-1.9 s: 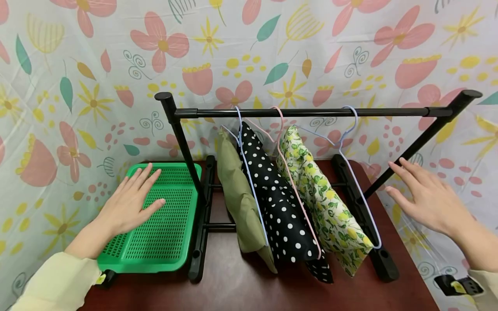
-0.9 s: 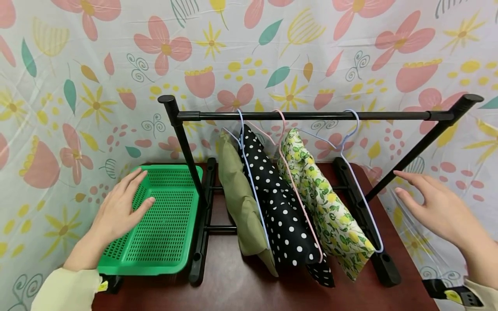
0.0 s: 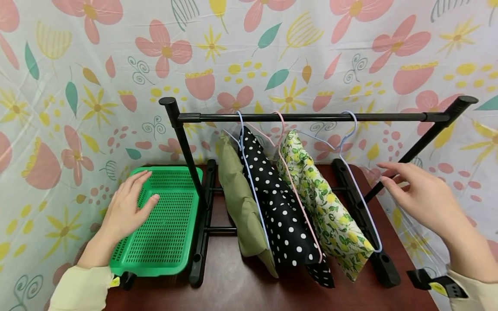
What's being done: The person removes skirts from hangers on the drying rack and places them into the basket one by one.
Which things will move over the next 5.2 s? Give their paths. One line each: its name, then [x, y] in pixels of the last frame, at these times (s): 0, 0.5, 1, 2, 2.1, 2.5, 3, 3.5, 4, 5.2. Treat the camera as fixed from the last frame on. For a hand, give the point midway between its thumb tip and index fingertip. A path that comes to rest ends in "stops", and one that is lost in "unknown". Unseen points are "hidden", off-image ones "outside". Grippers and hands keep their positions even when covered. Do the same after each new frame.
left hand: [163, 185] [167, 182] [173, 183] [196, 184] [197, 184] [210, 187] [218, 189] [224, 190] [226, 191] [228, 195]
right hand: [388, 173] [374, 167] [355, 164] [322, 155] [320, 155] [304, 156] [285, 154] [270, 154] [257, 151] [247, 149]

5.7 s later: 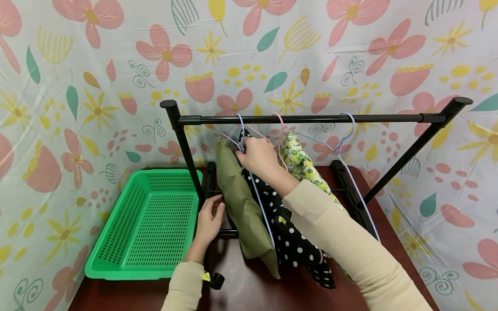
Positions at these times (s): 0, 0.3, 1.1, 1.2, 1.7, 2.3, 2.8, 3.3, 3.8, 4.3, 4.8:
light blue wire hanger: [240, 149] [241, 149] [240, 146] [240, 145] [243, 143] [247, 142] [250, 139] [258, 137] [263, 138] stops
left hand: [231, 199] [231, 200] [230, 203] [231, 203] [230, 204] [232, 203] [233, 200] [228, 202] [223, 201] [217, 194] [209, 186]
right hand: [248, 152] [248, 152] [247, 147] [246, 147] [248, 145] [251, 145] [252, 141] [261, 141] [268, 142] [274, 145] [274, 146]

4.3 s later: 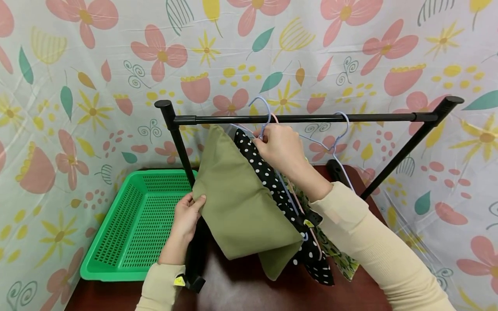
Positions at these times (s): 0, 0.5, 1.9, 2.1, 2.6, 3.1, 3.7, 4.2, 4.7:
olive green skirt: [240, 203] [235, 200] [216, 192] [213, 191] [204, 188] [196, 186] [182, 180] [172, 177] [163, 173]
left hand: [213, 194] [205, 186] [174, 176] [170, 176] [151, 173] [132, 170] [105, 160] [91, 150] [75, 145]

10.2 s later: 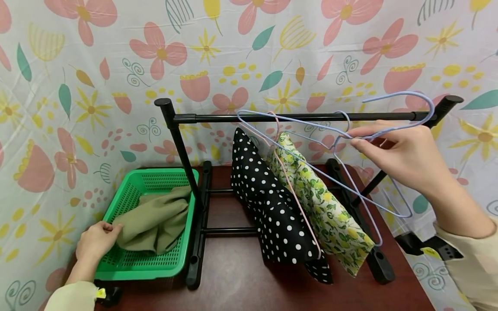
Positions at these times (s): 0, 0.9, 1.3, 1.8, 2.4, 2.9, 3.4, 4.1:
olive green skirt: [153, 222] [168, 219] stops
light blue wire hanger: [363, 139] [386, 142] [390, 144] [401, 146] [418, 154] [432, 163] [437, 175] [426, 188]
left hand: [126, 226] [132, 223] [146, 214] [162, 208] [171, 208] [177, 210] [180, 211] [182, 214]
right hand: [360, 140] [385, 141] [389, 143] [403, 144] [421, 151] [435, 157] [442, 170] [431, 185]

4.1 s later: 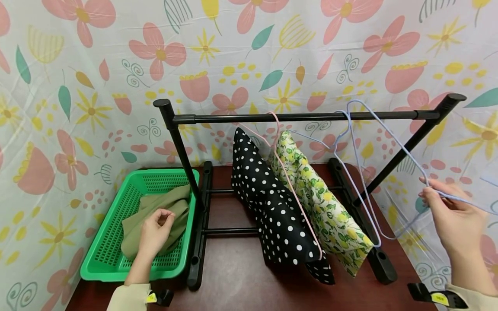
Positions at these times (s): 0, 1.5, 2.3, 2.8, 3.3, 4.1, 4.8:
light blue wire hanger: [430, 188] [415, 189] [400, 173] [388, 159] [376, 149] [361, 140] [355, 144]
left hand: [182, 215] [191, 212] [200, 211] [208, 214] [212, 215] [219, 215] [222, 216]
right hand: [435, 185] [418, 187] [404, 173] [392, 159] [384, 158] [370, 147] [367, 151]

